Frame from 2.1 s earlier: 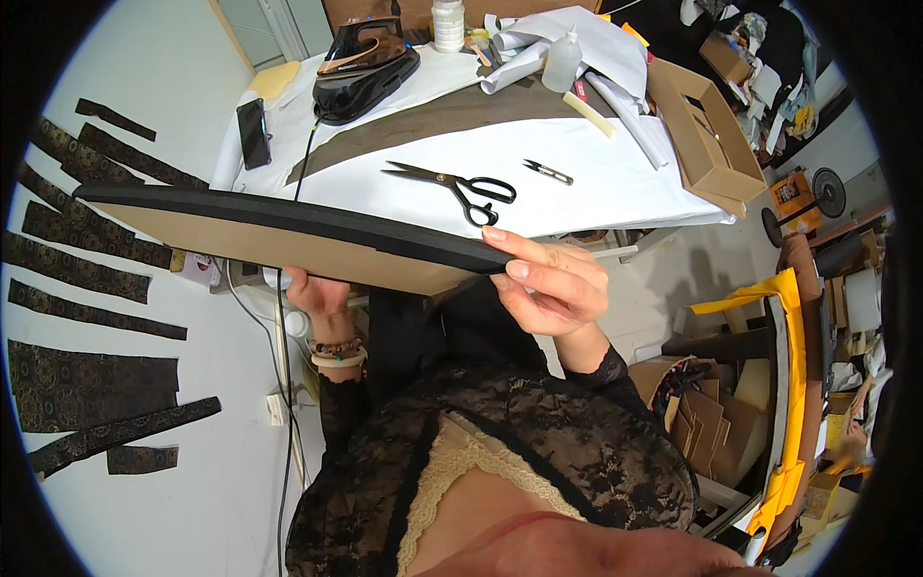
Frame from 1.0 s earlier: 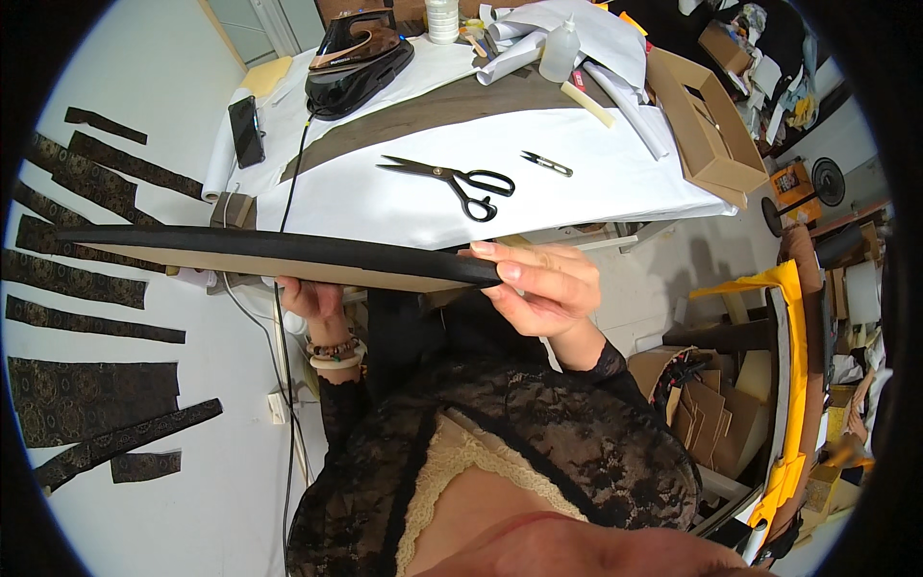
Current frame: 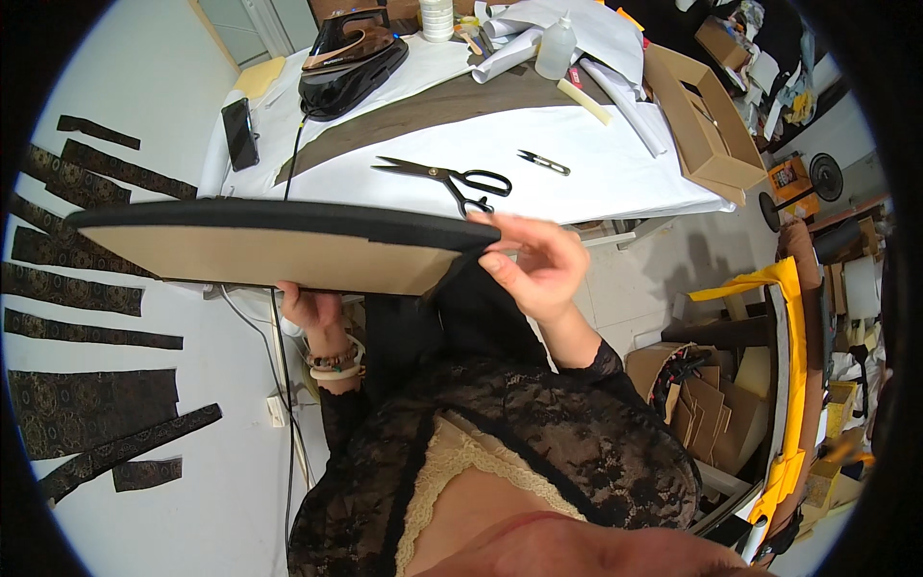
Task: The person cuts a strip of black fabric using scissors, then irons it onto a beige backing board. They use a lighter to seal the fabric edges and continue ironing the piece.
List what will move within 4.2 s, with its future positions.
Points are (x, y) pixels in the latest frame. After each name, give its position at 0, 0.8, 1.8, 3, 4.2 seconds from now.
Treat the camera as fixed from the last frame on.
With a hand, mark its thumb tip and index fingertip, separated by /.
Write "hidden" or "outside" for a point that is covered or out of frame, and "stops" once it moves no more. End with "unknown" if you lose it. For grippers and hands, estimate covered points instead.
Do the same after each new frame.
beige board with black fabric border: (286, 250) (270, 230) (267, 211) (288, 159) (382, 213)
black and copper cordless iron: (348, 39) (348, 39) (335, 12) (521, 206) (611, 178)
large black tailor scissors: (447, 176) (437, 174) (512, 126) stops
left hand: (275, 285)/(288, 252) (298, 291)/(292, 265) (304, 267)/(285, 249) (398, 240)/(388, 222) (432, 279)/(417, 250)
right hand: (485, 256)/(501, 203) (446, 186)/(448, 162) outside (569, 176)/(544, 192) (664, 174)/(650, 189)

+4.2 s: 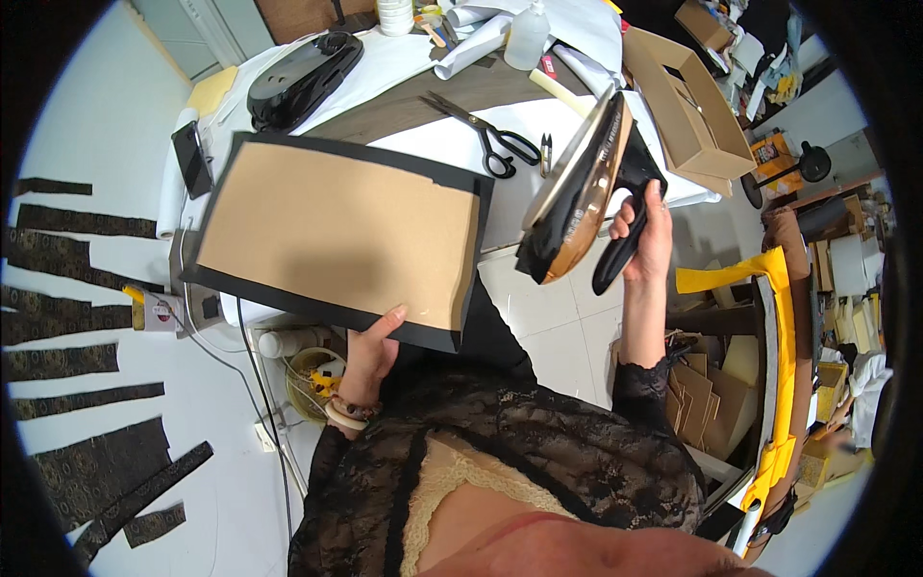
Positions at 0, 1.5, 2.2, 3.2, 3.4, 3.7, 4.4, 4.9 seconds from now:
beige board with black fabric border: (343, 239) (379, 245) stops
black and copper cordless iron: (594, 188) (619, 212) (545, 181) (544, 189) (548, 182) (574, 176) (551, 205) (537, 202)
large black tailor scissors: (482, 127) (498, 113) (477, 101) stops
left hand: (402, 312)/(383, 279) (499, 117)/(505, 102) (457, 174)/(461, 164) (459, 177)/(464, 168) (453, 173)/(456, 164) (468, 167)/(460, 168) stops
right hand: (655, 183)/(638, 198) (639, 211)/(652, 211) (576, 137)/(562, 151) (562, 131)/(556, 151) (573, 121)/(570, 142) (581, 137)/(592, 142) (553, 173)/(560, 161) (539, 172)/(547, 158)

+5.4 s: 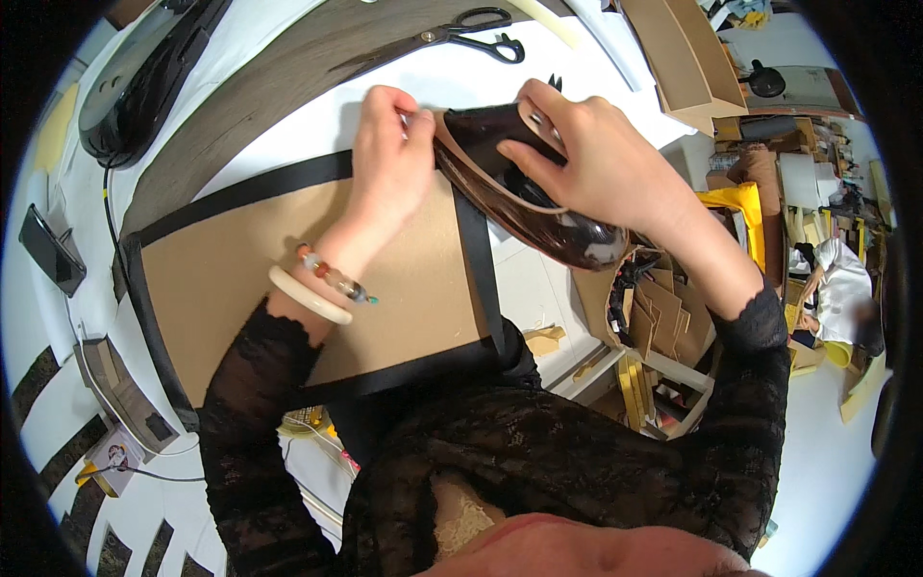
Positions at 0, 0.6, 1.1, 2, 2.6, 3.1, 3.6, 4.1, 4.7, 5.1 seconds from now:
beige board with black fabric border: (314, 280) (312, 278) (312, 275) (314, 269) (317, 274) (323, 274) (308, 252) (305, 247) (296, 233) (296, 233)
black and copper cordless iron: (522, 180) (529, 223) (518, 245) (536, 284) (547, 278) (536, 276) (598, 277) (599, 296) (568, 291) (551, 295)
left hand: (420, 112)/(406, 115) (366, 220)/(357, 160) unknown
right hand: (521, 151)/(541, 124) (534, 182)/(555, 161) (519, 208)/(542, 175) (594, 236)/(573, 252) (633, 256)/(594, 229) (614, 258)/(568, 238) (687, 303)/(649, 238) (623, 304)/(628, 268) (583, 274)/(579, 233) (559, 272)/(565, 235)

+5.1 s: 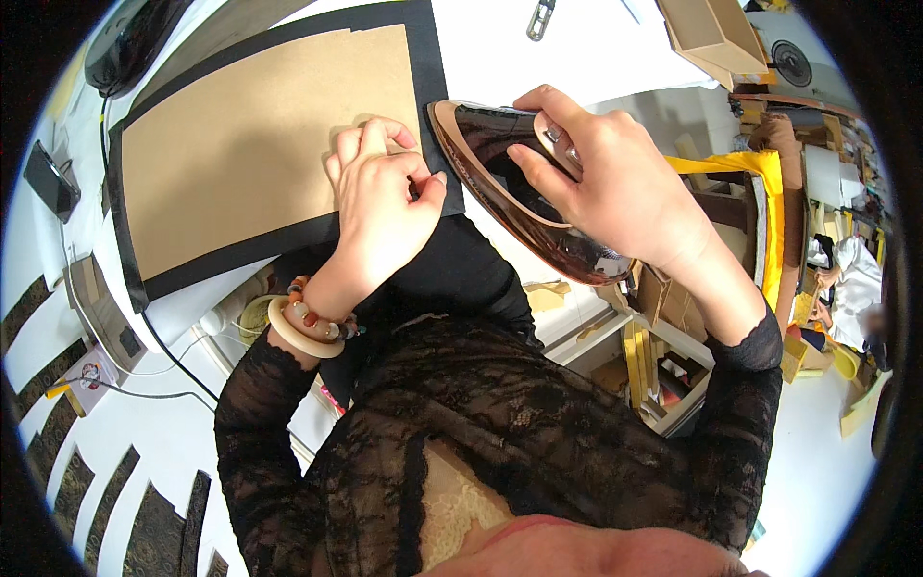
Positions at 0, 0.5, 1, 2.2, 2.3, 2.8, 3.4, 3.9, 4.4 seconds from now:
black and copper cordless iron: (522, 183) (492, 187) (451, 181) (487, 176) (549, 154) (533, 179) (547, 178) (588, 204) (577, 196)
left hand: (436, 178)/(417, 194) (362, 219)/(392, 128) (350, 213)/(362, 116) (367, 208)/(374, 118) (367, 212)/(393, 124) (355, 228)/(420, 159) (365, 229)/(417, 153) (414, 226)/(444, 180) (399, 212)/(413, 180)
right hand: (530, 154)/(536, 116) (510, 155)/(530, 125) (462, 138)/(495, 116) (519, 172)/(517, 129) (624, 142)/(601, 106) (616, 192)/(567, 139) (664, 221)/(614, 138) (648, 233)/(628, 190) (640, 224)/(615, 179)

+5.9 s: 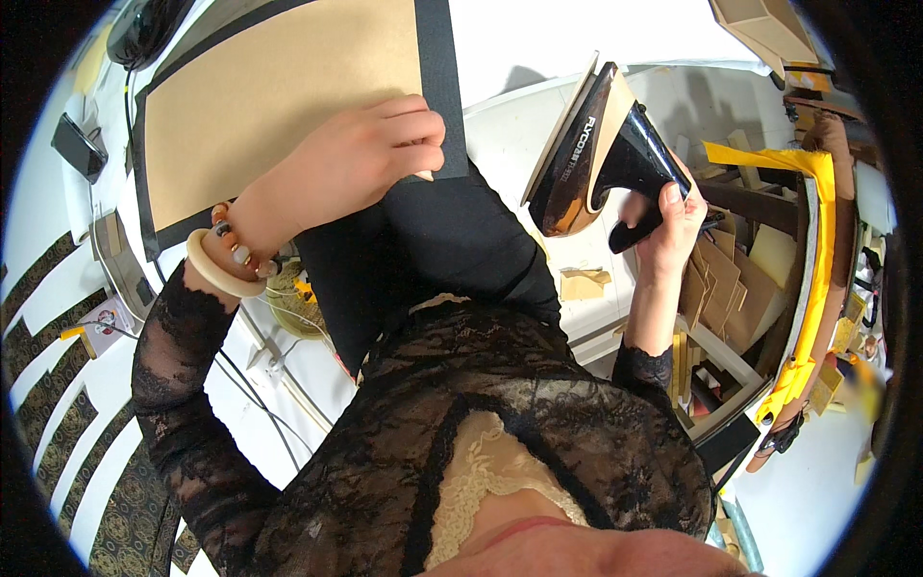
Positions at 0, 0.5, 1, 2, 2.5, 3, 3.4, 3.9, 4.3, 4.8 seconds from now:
beige board with black fabric border: (286, 104) (286, 104) (286, 104) (286, 104) (286, 104) (266, 107) (264, 132) (271, 138) (267, 123) (285, 116)
black and copper cordless iron: (598, 151) (596, 155) (587, 155) (573, 129) (584, 138) (529, 134) (547, 133) (552, 135) (597, 134) (597, 137)
left hand: (410, 167)/(422, 160) (435, 148)/(435, 141) (427, 167)/(445, 159) (417, 170)/(428, 160) (412, 210)/(404, 221) (398, 133)/(409, 142) (420, 139)/(426, 142) (426, 138)/(430, 136) (353, 172)/(394, 185) (392, 198)/(395, 185)
right hand: (669, 186)/(655, 144) (663, 186)/(650, 146) (653, 184)/(641, 149) (673, 155)/(616, 111) (673, 170)/(630, 119) (636, 156)/(579, 102) (661, 161)/(608, 101) (677, 159)/(608, 133) (691, 179)/(654, 120) (687, 174)/(656, 122)

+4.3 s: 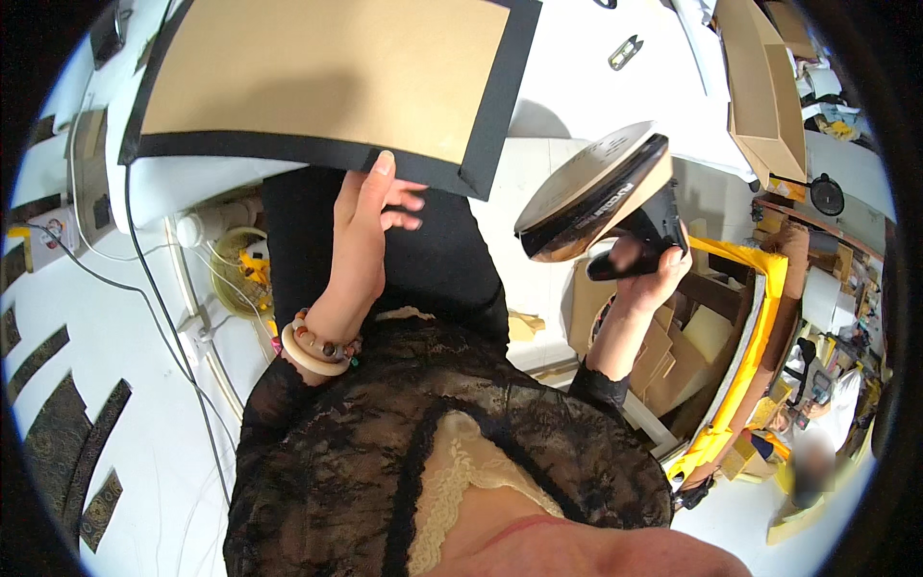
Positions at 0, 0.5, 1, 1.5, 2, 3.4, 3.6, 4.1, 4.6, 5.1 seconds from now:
beige board with black fabric border: (329, 72) (346, 74) (391, 39) (350, 57) (359, 68) (408, 115) (403, 117) (411, 117) stops
black and copper cordless iron: (606, 199) (605, 202) (618, 207) (617, 205) (601, 200) (493, 260) (494, 254) (480, 210) (472, 209) (468, 212)
left hand: (383, 158)/(412, 185) (407, 196)/(411, 186) (382, 170)/(391, 159) (318, 178)/(326, 167) (324, 197)/(318, 199) (392, 203)/(377, 215) (388, 203)/(367, 213) (349, 181)/(390, 213) (350, 182)/(372, 221) (350, 178)/(371, 226)
right hand: (677, 257)/(655, 201) (674, 253)/(656, 203) (679, 255)/(665, 212) (680, 252)/(667, 210) (662, 250)/(661, 205) (523, 314)/(520, 256) (526, 318)/(512, 261) (533, 277)/(494, 223) (531, 273)/(489, 213) (522, 267)/(491, 203)

